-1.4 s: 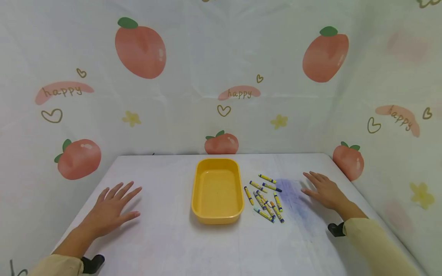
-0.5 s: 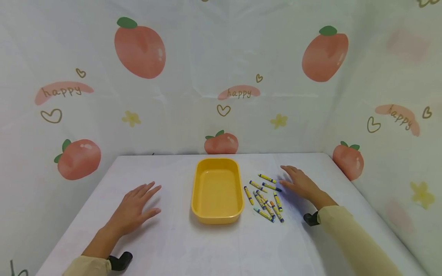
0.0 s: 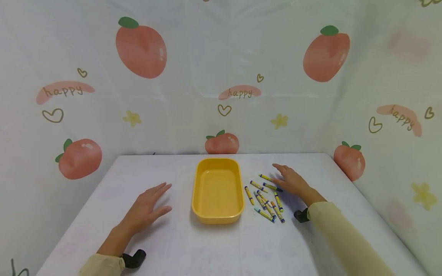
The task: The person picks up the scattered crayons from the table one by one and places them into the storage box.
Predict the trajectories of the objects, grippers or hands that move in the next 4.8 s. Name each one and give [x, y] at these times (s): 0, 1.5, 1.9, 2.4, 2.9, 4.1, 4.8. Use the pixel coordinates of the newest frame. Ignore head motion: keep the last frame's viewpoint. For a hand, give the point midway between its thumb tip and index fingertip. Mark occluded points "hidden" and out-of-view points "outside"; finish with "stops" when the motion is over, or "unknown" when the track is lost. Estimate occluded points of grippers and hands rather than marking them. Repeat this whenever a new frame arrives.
yellow-wrapped crayon with light tip: [267, 178] [267, 178] [267, 178] [267, 178] [267, 173] [250, 163] [230, 163]
left hand: [167, 198] [192, 194] stops
right hand: [271, 173] [266, 179] [268, 180] [268, 180] [268, 175] [252, 166] [233, 166]

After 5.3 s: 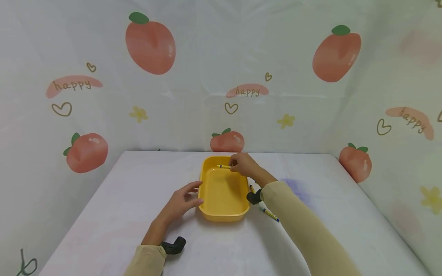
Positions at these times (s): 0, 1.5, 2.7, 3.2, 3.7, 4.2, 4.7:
yellow-wrapped crayon with light tip: [225, 166] [219, 180] stops
right hand: [228, 169] [221, 178] [244, 167] [259, 175] [268, 182] [273, 187] [271, 180]

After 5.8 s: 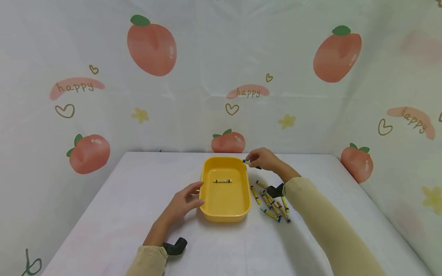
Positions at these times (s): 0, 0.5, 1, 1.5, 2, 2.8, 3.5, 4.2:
yellow-wrapped crayon with dark tip: [252, 165] [237, 165] [227, 169] [223, 171] stops
right hand: [246, 164] [231, 164] [222, 170] [219, 172] [219, 173] [229, 165] [245, 171] [257, 180]

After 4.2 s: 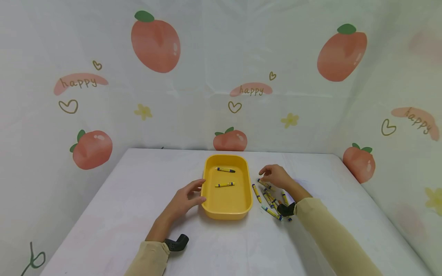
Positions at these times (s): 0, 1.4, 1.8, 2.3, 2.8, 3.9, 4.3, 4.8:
yellow-wrapped crayon: [266, 185] [263, 177] [258, 167] [242, 160] [229, 164] [222, 179] stops
right hand: [259, 179] [259, 176] [253, 166] [238, 160] [224, 164] [216, 180] stops

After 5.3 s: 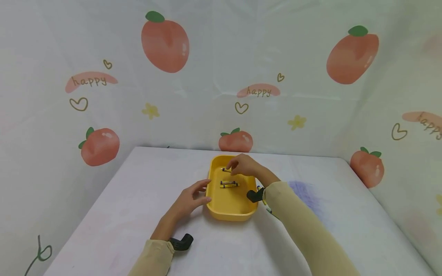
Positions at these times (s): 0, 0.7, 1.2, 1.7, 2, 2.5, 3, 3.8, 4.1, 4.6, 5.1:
yellow-wrapped crayon: [262, 195] [262, 195] [262, 195] [262, 195] [262, 195] [263, 193] [264, 180] [251, 163] [243, 162] [234, 167] [233, 169]
right hand: [227, 172] [250, 167] [258, 179] [256, 187] [255, 191] [258, 187] [259, 174] [244, 160] [238, 160] [229, 166] [227, 166]

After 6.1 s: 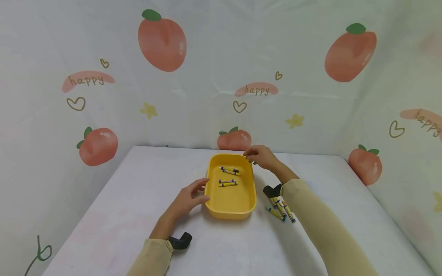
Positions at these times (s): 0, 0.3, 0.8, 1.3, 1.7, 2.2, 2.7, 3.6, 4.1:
yellow-wrapped crayon: [274, 196] [274, 196] [274, 196] [274, 196] [274, 196] [274, 196] [273, 188] [264, 167] [253, 159]
right hand: [244, 157] [251, 162] [260, 176] [266, 189] [268, 192] [268, 191] [267, 184] [259, 163] [248, 154]

